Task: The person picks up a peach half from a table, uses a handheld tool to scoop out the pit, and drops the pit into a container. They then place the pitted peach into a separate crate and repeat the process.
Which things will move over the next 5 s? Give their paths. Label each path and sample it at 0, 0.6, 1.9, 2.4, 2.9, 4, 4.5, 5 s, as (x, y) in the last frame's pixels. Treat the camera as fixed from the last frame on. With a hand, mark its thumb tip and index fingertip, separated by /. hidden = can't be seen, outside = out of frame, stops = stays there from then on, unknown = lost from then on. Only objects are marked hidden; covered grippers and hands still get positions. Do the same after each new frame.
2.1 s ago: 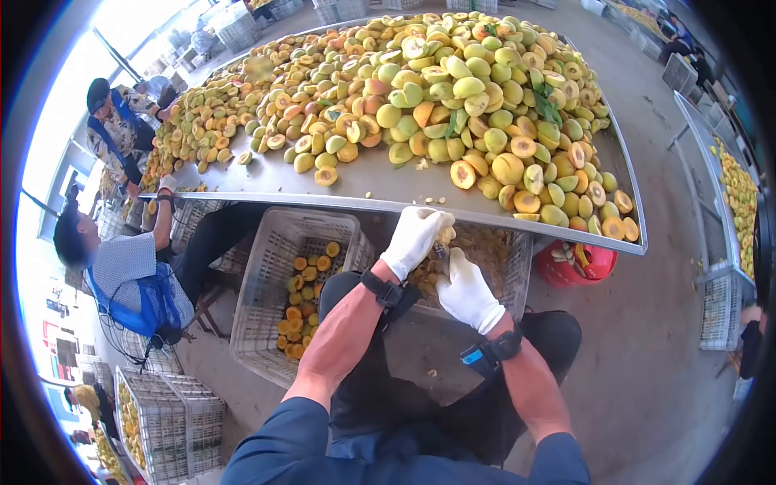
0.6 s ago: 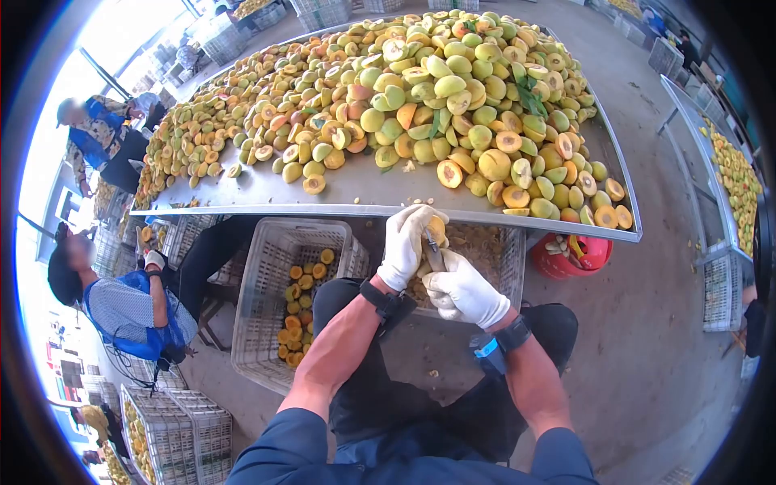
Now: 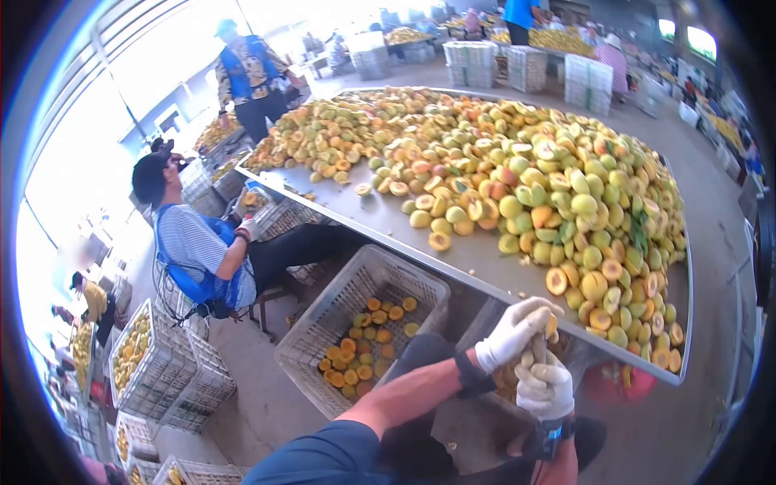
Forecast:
metal pitting tool with wooden handle: (540, 348) (534, 350) (530, 370) (517, 360) (512, 359) (559, 327) (556, 329) (542, 335)
yellow peach half: (549, 324) (535, 314) hidden hidden hidden hidden hidden hidden
yellow peach half: (439, 241) (439, 241) (443, 240) (449, 240) hidden (544, 315) (533, 313) (537, 312)
left hand: (547, 313)/(557, 315) (546, 313)/(539, 321) (442, 235)/(433, 234) (452, 239)/(437, 231) (443, 243)/(439, 237) (551, 319)/(559, 305) (533, 295)/(547, 304) (543, 286)/(560, 307)
right hand: (540, 367)/(534, 363) (533, 362)/(527, 357) (521, 379)/(528, 370) (509, 368)/(515, 360) (506, 371)/(512, 362) (544, 340)/(544, 338) (545, 339)/(552, 335) (537, 347)/(546, 344)

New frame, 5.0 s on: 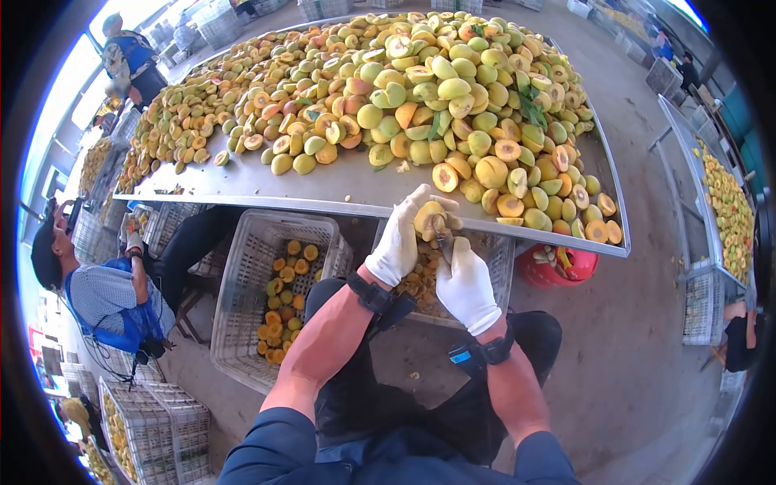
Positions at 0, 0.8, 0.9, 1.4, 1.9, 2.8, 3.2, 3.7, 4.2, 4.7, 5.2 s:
metal pitting tool with wooden handle: (444, 244) (440, 249) (436, 254) (430, 261) (445, 252) (436, 264) (444, 280) (449, 285) (435, 285) (430, 284) (451, 277)
yellow peach half: (430, 219) (436, 227) (435, 227) (431, 236) (449, 224) (444, 240) (432, 235) (312, 213) hidden hidden hidden
orange peach half: (445, 177) (445, 177) (445, 177) (445, 177) (445, 177) (445, 177) (445, 177) (445, 177) (445, 177) (444, 173) (425, 178)
left hand: (422, 191)/(452, 208) (438, 200)/(454, 219) (431, 197)/(447, 219) (435, 214)/(446, 233) (435, 207)/(456, 209) (444, 219)/(455, 241) (439, 230)/(430, 233) (321, 209)/(317, 200) (393, 210)/(385, 209) (461, 191)/(444, 170) (439, 177)/(428, 174)
right hand: (443, 259)/(451, 252) (436, 270)/(442, 258) (432, 270)/(437, 260) (424, 274)/(428, 267) (439, 270)/(438, 268) (444, 287)/(434, 290) (440, 300)/(437, 295) (447, 301)/(453, 291) (437, 299)/(438, 292) (436, 298)/(440, 291) (449, 294)/(452, 284)

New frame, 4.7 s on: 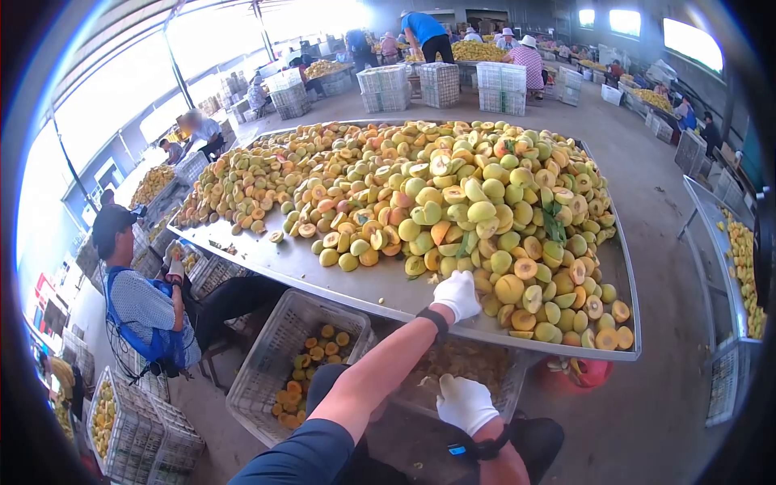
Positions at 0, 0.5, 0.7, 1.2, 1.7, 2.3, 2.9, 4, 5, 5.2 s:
metal pitting tool with wooden handle: (439, 383) (457, 379) (454, 356) (443, 354) (444, 349) (451, 353) (443, 350) (432, 375) (458, 365) (463, 363)
orange peach half: (467, 287) (447, 291) (425, 311) (432, 330) (435, 332) (453, 327) (442, 330) (429, 339) (304, 359) hidden
left hand: (479, 305)/(467, 285) (459, 292)/(452, 288) (417, 291)/(428, 301) (424, 307)/(448, 318) (427, 315)/(450, 324) (445, 319)/(457, 317) (433, 302)/(458, 320) (428, 314)/(444, 327) (330, 337)/(310, 334) (377, 320)/(366, 315)
right hand: (442, 395)/(447, 390) (453, 393)/(458, 385) (453, 373)/(461, 359) (438, 365)/(445, 358) (436, 364)/(444, 358) (439, 367)/(440, 364) (438, 362)/(433, 360) (430, 395)/(423, 391) (465, 381)/(471, 373) (467, 377)/(470, 371)

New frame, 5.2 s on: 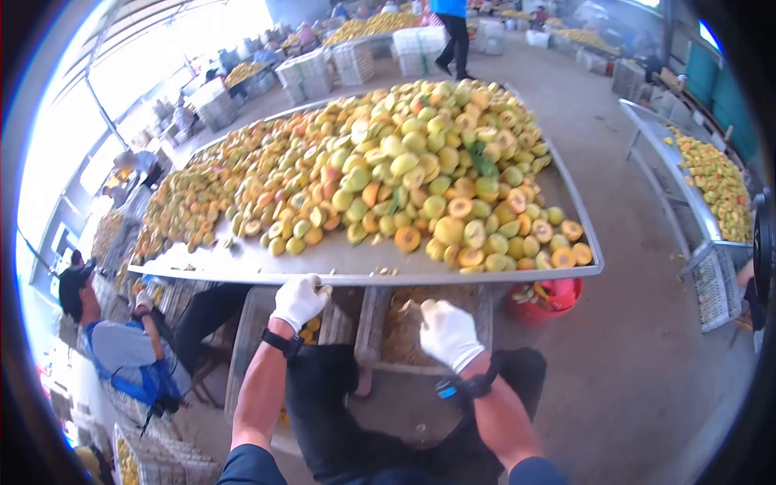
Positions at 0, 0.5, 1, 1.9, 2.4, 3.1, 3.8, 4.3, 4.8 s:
metal pitting tool with wooden handle: (420, 309) (437, 305) (434, 307) (402, 307) (405, 306) (404, 307) (402, 312) (409, 318) (386, 321)
orange peach half: (407, 239) (410, 239) (388, 244) (385, 293) (392, 295) (396, 292) (403, 293) (404, 290) (384, 293)
left hand: (329, 289)/(319, 287) (408, 237)/(405, 226) (391, 237)/(387, 238) (371, 264)/(390, 273) (385, 272)/(399, 279) (387, 272)/(398, 274) (398, 272)/(409, 283) (406, 276)/(415, 288) (382, 278)/(393, 291)
right hand: (427, 322)/(428, 316) (441, 320)/(442, 313) (441, 320)/(443, 313) (402, 320)/(408, 311) (403, 321)/(409, 312) (398, 318)/(404, 312) (399, 327)/(399, 317) (402, 335)/(405, 328) (389, 339)/(385, 336)

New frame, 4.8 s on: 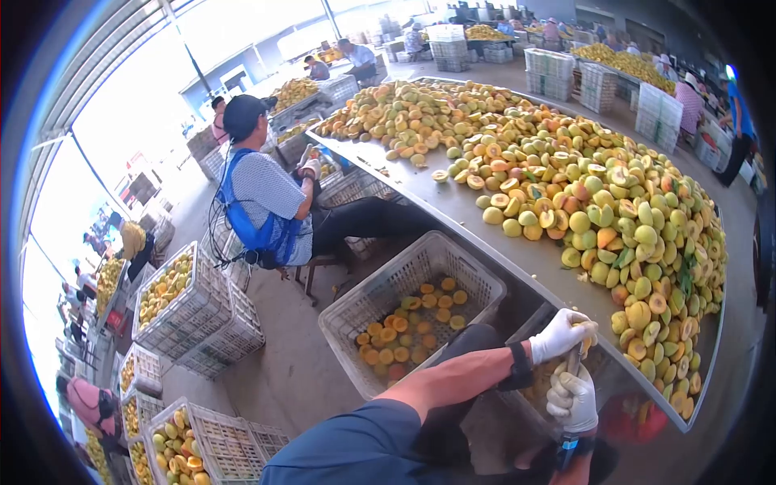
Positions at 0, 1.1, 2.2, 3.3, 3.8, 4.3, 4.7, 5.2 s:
metal pitting tool with wooden handle: (574, 360) (572, 359) (625, 400) (623, 428) (623, 445) (660, 469) (641, 365) (608, 360)
orange peach half: (587, 336) (578, 342) (584, 327) (585, 306) (592, 307) hidden hidden hidden
left hand: (594, 323)/(591, 338) (588, 327)/(586, 340) (595, 315)/(588, 316) (593, 309)/(590, 304) (602, 307)/(594, 304) (502, 251)/(491, 247) (575, 259)/(569, 254) (647, 263)/(653, 239)
right hand: (564, 375)/(562, 371) (558, 372)/(562, 370) (620, 413)/(624, 410) (638, 416)/(636, 414) (640, 431)/(633, 431) (660, 459)/(658, 456) (626, 368)/(625, 357) (607, 374)/(615, 369)

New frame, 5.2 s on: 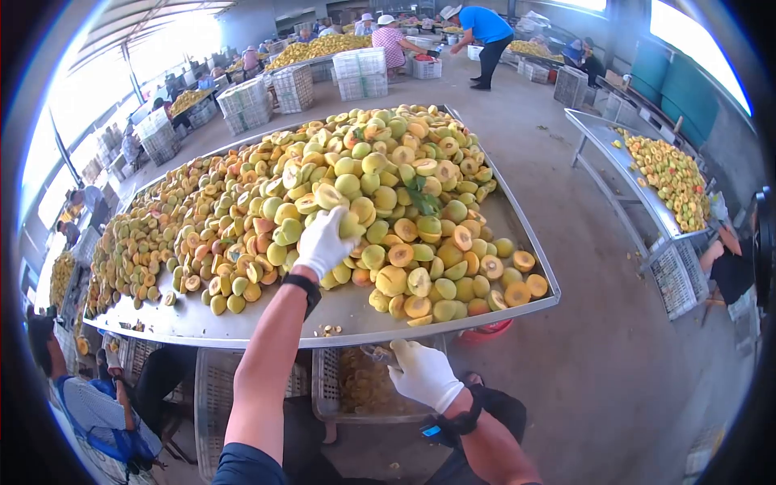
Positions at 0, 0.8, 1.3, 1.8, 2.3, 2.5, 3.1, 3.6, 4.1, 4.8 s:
metal pitting tool with wooden handle: (381, 354) (376, 353) (365, 333) (379, 331) (366, 333) (372, 334) (364, 343) (358, 342) (359, 354) (354, 347)
pale yellow-green peach half: (346, 224) (324, 316) (348, 339) (354, 338) (349, 338) (329, 323) (339, 329) (343, 336) (345, 346) (339, 341)
left hand: (354, 238)/(345, 211) (312, 303)/(329, 308) (335, 332)/(353, 314) (346, 332)/(361, 328) (339, 320)/(356, 321) (309, 308)/(334, 309) (321, 309)/(347, 302) (330, 319)/(353, 314) (338, 334)/(348, 333) (339, 338)/(341, 328)
right hand: (392, 365)/(397, 353) (376, 363)/(385, 351) (355, 345)/(367, 334) (361, 343)/(368, 336) (360, 345)/(366, 332) (366, 351)/(376, 337) (367, 357)/(371, 347) (367, 361)/(371, 349) (370, 369)/(372, 357) (361, 366)/(364, 355)

